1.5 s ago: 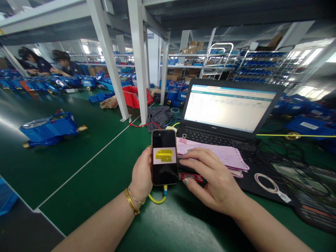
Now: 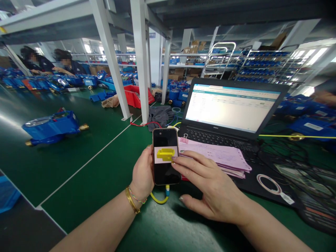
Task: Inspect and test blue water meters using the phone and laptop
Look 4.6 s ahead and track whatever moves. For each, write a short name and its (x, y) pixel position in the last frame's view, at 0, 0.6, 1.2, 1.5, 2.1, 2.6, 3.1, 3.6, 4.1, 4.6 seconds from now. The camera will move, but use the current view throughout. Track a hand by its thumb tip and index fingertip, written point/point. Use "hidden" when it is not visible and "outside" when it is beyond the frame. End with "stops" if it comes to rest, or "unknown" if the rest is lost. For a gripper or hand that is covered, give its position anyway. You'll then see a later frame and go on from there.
right hand: (183, 194)/(173, 167) (182, 191)/(173, 169) (188, 179)/(189, 178) (188, 179)/(190, 179) (188, 179)/(190, 179) (188, 179)/(190, 179) (188, 180)/(190, 179) (188, 179)/(190, 180) (188, 179)/(190, 180) (187, 181)/(185, 177)

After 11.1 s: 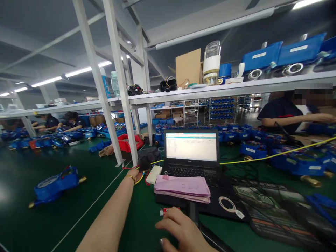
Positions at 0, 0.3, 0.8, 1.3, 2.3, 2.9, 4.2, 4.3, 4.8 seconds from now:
smartphone with yellow charging cable: (144, 163) (145, 163) (159, 173) (166, 177) (165, 175) (163, 175) (166, 175) stops
left hand: (141, 163)/(141, 166) (140, 166)/(141, 168) (149, 185)/(151, 183) (157, 188)/(156, 188) (155, 185)/(155, 184) (155, 184)/(154, 184) (157, 185)/(156, 185) stops
right hand: (166, 243)/(156, 230) (168, 239)/(157, 227) (167, 155)/(167, 151) (170, 160)/(172, 161) (176, 159)/(172, 156) (173, 163)/(170, 155) (175, 158)/(174, 160) (175, 159)/(174, 159) (170, 160)/(174, 160)

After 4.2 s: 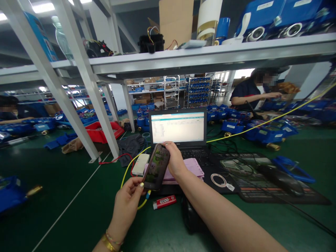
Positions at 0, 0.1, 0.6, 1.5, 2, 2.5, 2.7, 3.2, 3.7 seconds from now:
smartphone with yellow charging cable: (156, 167) (156, 168) (156, 168) (147, 163) stops
left hand: (146, 183)/(145, 181) (147, 183)/(145, 181) (147, 185)/(146, 182) (138, 180)/(137, 178) stops
right hand: (166, 145)/(165, 146) (166, 146)/(165, 146) (159, 148)/(164, 147) (152, 160)/(152, 141) (153, 158)/(149, 143) (156, 157)/(150, 144) (155, 159)/(147, 146) (156, 158)/(151, 142) (157, 157)/(156, 139)

